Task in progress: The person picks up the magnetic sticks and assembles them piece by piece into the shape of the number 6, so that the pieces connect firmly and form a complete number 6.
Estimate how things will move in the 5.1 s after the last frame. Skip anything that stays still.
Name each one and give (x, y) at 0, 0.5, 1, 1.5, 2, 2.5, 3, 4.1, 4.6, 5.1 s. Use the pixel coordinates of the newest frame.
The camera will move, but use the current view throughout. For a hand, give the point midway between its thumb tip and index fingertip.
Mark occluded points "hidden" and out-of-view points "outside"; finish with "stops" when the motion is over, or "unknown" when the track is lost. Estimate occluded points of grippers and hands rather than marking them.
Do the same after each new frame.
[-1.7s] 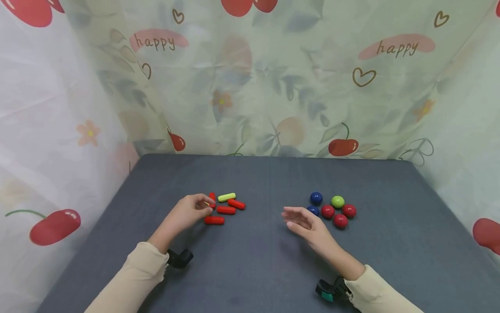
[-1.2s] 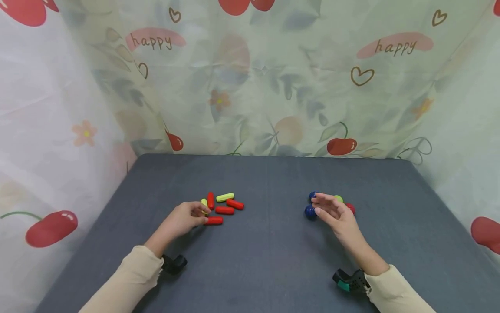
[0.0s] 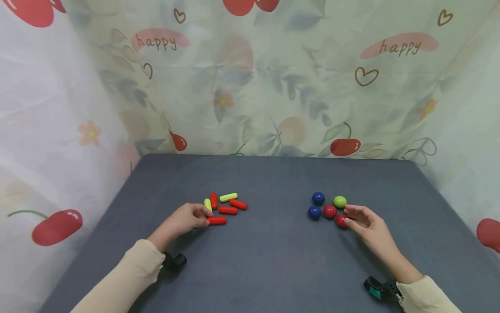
red magnetic stick: (216, 221) (217, 221) (218, 221) (217, 221) (216, 223) (257, 213) (268, 218) stops
left hand: (212, 218) (215, 217) (215, 218) (215, 218) (214, 219) (252, 211) (265, 216) stops
right hand: (340, 210) (335, 217) (334, 219) (335, 219) (335, 220) (335, 220) (335, 220) (335, 220) (335, 220) (328, 217)

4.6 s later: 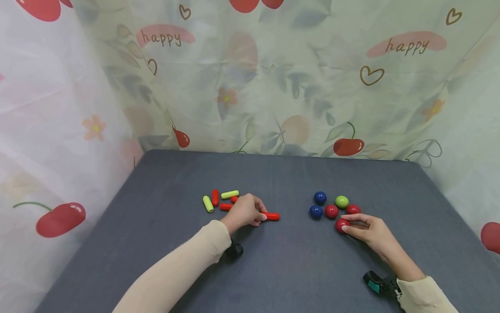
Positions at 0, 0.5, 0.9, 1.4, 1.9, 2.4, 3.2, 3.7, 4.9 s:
red magnetic ball: (342, 226) (336, 222) (317, 212) (297, 212) (289, 217) stops
right hand: (336, 220) (330, 217) (315, 206) (294, 208) (285, 212) (282, 213) stops

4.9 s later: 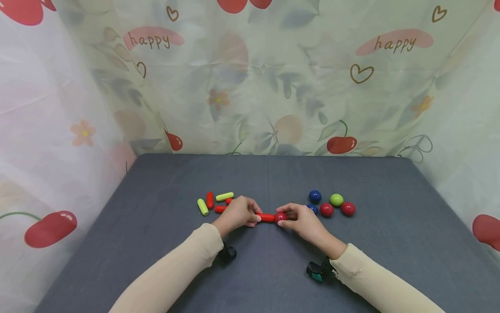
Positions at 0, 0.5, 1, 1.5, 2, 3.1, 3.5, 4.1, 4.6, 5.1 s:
blue magnetic ball: (313, 210) (313, 210) (313, 210) (313, 210) (313, 210) (304, 218) (304, 218) (300, 221) (290, 226) (278, 235)
right hand: (277, 215) (277, 214) (277, 214) (289, 200) (303, 195) (298, 214) (299, 214) (294, 216) (284, 221) (273, 232)

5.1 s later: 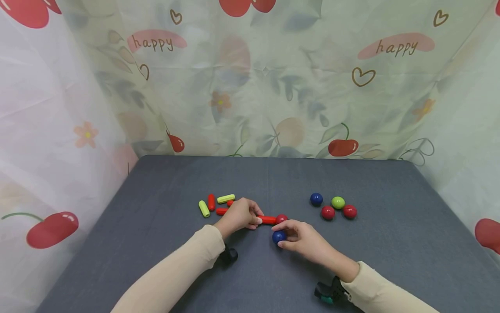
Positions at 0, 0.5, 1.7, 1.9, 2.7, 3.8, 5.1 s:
right hand: (274, 234) (268, 238) (267, 238) (267, 237) (280, 214) stops

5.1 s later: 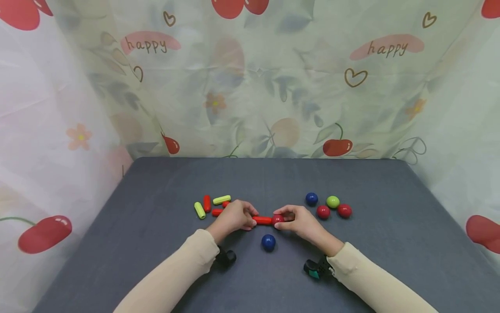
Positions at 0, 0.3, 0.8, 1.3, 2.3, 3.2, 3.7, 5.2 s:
blue magnetic ball: (268, 243) (268, 243) (268, 243) (268, 243) (245, 224) stops
left hand: (257, 218) (256, 216) (267, 224) (270, 239) (247, 221) (248, 219) (248, 219) (217, 194)

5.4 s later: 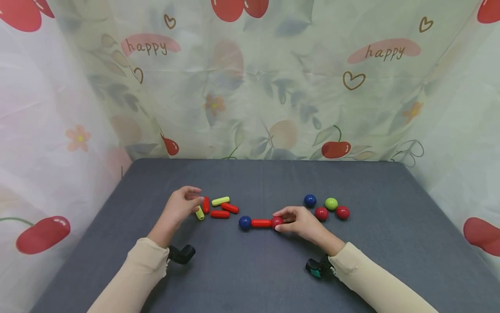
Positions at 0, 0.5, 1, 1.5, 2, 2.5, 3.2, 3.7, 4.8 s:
yellow-green magnetic stick: (199, 212) (199, 212) (199, 212) (198, 211) (217, 218) (235, 236) (241, 241) (242, 238) (244, 238)
left hand: (205, 194) (200, 206) (202, 207) (203, 205) (219, 210) (238, 229) (243, 235) stops

